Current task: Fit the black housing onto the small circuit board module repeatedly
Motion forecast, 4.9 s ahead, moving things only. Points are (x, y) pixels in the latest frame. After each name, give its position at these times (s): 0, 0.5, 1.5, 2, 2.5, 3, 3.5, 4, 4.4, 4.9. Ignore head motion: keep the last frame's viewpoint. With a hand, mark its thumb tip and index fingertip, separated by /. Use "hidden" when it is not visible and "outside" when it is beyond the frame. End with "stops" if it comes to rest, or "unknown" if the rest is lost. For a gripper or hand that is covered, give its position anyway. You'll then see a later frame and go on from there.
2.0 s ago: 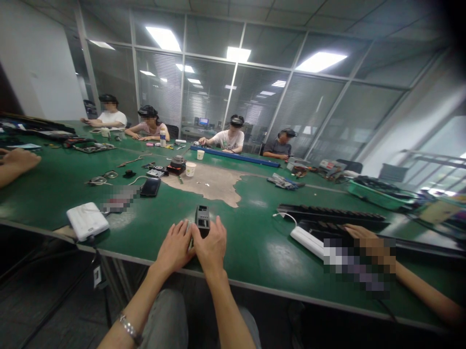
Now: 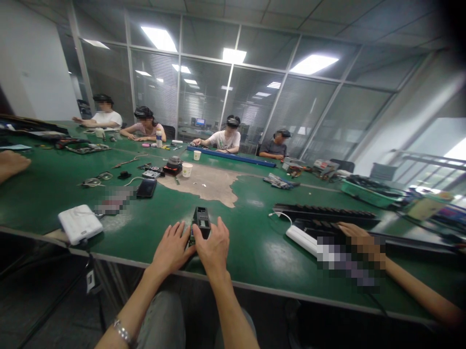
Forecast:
black plastic housing: (202, 221) (197, 224) (196, 227) (216, 218) (222, 231) (222, 232) (212, 222) (197, 220) (195, 223) (195, 227)
left hand: (196, 245)/(192, 227) (190, 248)/(189, 228) (185, 245)/(188, 227) (197, 245)/(192, 226) (199, 245)/(192, 227) unknown
right hand: (198, 226)/(207, 226) (191, 227)/(202, 227) (189, 234)/(201, 232) (209, 225)/(219, 222) (217, 237)/(227, 235) (214, 241)/(235, 232) (208, 228)/(216, 226) (192, 224)/(202, 224) (189, 227)/(201, 227) (188, 233)/(203, 230)

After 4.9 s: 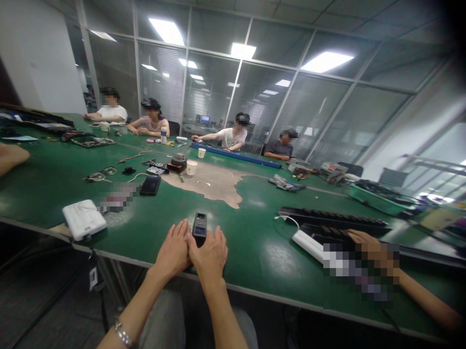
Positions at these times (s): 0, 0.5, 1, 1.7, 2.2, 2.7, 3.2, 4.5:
black plastic housing: (199, 228) (200, 227) (223, 219) (224, 234) (224, 234) (209, 218) (202, 222) (206, 217)
left hand: (190, 246)/(192, 226) (190, 245)/(193, 225) (200, 244)/(196, 225) (202, 245)/(195, 226) (201, 245)/(195, 228) (199, 244)/(196, 226) (193, 246)/(194, 227) (198, 247)/(195, 226)
right hand: (193, 235)/(208, 231) (194, 233)/(205, 230) (217, 225)/(227, 224) (218, 241)/(230, 239) (219, 241)/(231, 239) (203, 224)/(214, 223) (196, 225)/(207, 227) (201, 225)/(212, 222)

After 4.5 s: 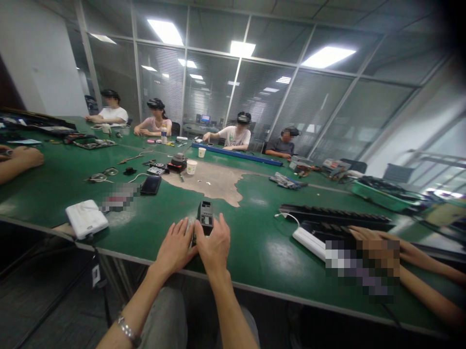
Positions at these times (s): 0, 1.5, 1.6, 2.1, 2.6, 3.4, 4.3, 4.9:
black plastic housing: (205, 215) (222, 230) (222, 229) (205, 219) (201, 224) (202, 219) (222, 229) (222, 226)
left hand: (197, 244)/(195, 224) (207, 240)/(194, 223) (207, 240)/(194, 224) (197, 243)/(195, 224) (192, 240)/(190, 222) (197, 245)/(193, 223) (207, 242)/(195, 225) (206, 242)/(196, 224)
right hand: (200, 223)/(211, 220) (216, 237)/(227, 234) (216, 234)/(226, 232) (200, 223)/(211, 222) (195, 230)/(207, 229) (198, 223)/(208, 220) (217, 236)/(229, 232) (216, 232)/(226, 229)

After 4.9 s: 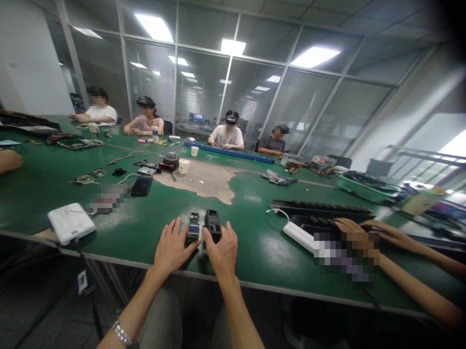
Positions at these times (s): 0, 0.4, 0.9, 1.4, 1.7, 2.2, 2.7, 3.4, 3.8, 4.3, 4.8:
black plastic housing: (213, 224) (199, 218) (194, 218) (194, 221) (193, 223) (193, 223) (208, 219) (210, 227) (210, 226) (197, 216) (193, 219)
left hand: (198, 241)/(187, 224) (194, 243)/(187, 223) (187, 246)/(184, 222) (186, 246)/(184, 224) (187, 246)/(183, 225) (185, 244)/(183, 224) (197, 241)/(186, 220) (197, 240)/(185, 220) (198, 240)/(185, 221) (192, 242)/(184, 223) (184, 245)/(183, 223)
right hand: (207, 230)/(217, 227) (194, 222)/(204, 221) (188, 222)/(200, 222) (187, 226)/(201, 226) (186, 228)/(202, 224) (186, 228)/(198, 227) (203, 225)/(212, 222) (204, 234)/(217, 231) (205, 234)/(216, 229) (194, 220)/(204, 217) (187, 224)/(199, 222)

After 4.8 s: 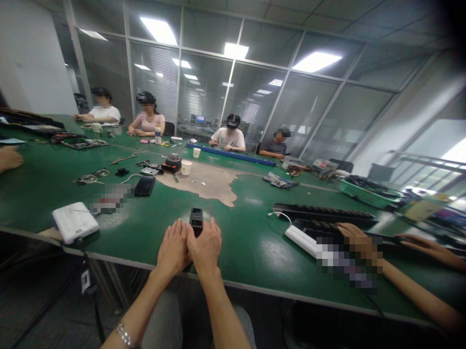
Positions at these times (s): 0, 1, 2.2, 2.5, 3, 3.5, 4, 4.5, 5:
black plastic housing: (197, 220) (194, 223) (215, 228) (215, 229) (209, 216) (197, 215) (194, 220) stops
left hand: (187, 247)/(187, 225) (186, 242)/(185, 226) (200, 242)/(188, 224) (199, 241)/(187, 225) (196, 241)/(186, 224) (191, 244)/(186, 223) (185, 244)/(184, 224) stops
right hand: (191, 225)/(202, 223) (188, 230)/(202, 224) (209, 235)/(222, 230) (209, 237)/(226, 230) (204, 223)/(214, 220) (192, 219)/(202, 221) (187, 223)/(199, 223) (185, 225)/(200, 224) (188, 222)/(196, 223)

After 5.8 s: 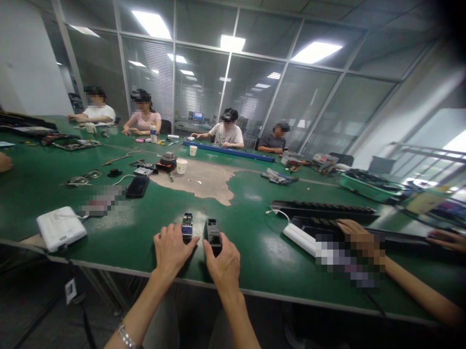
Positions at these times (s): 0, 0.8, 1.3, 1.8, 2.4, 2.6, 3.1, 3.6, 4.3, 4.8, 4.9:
black plastic housing: (213, 234) (215, 233) (197, 225) (192, 226) (193, 229) (193, 229) (217, 231) (217, 235) (198, 224) (193, 228) (193, 228)
left hand: (196, 236)/(182, 226) (195, 244)/(189, 233) (185, 246)/(183, 224) (177, 242)/(173, 220) (179, 242)/(181, 223) (179, 242)/(182, 224) (183, 243)/(187, 228) (183, 244)/(188, 229) (183, 243)/(188, 229) (177, 241)/(177, 221) (177, 241)/(175, 219)
right hand: (208, 241)/(220, 233) (212, 239)/(221, 236) (196, 228)/(204, 223) (191, 230)/(199, 226) (191, 237)/(202, 230) (192, 235)/(200, 229) (217, 234)/(225, 229) (214, 241)/(232, 231) (197, 228)/(206, 223) (191, 237)/(203, 231) (192, 237)/(202, 231)

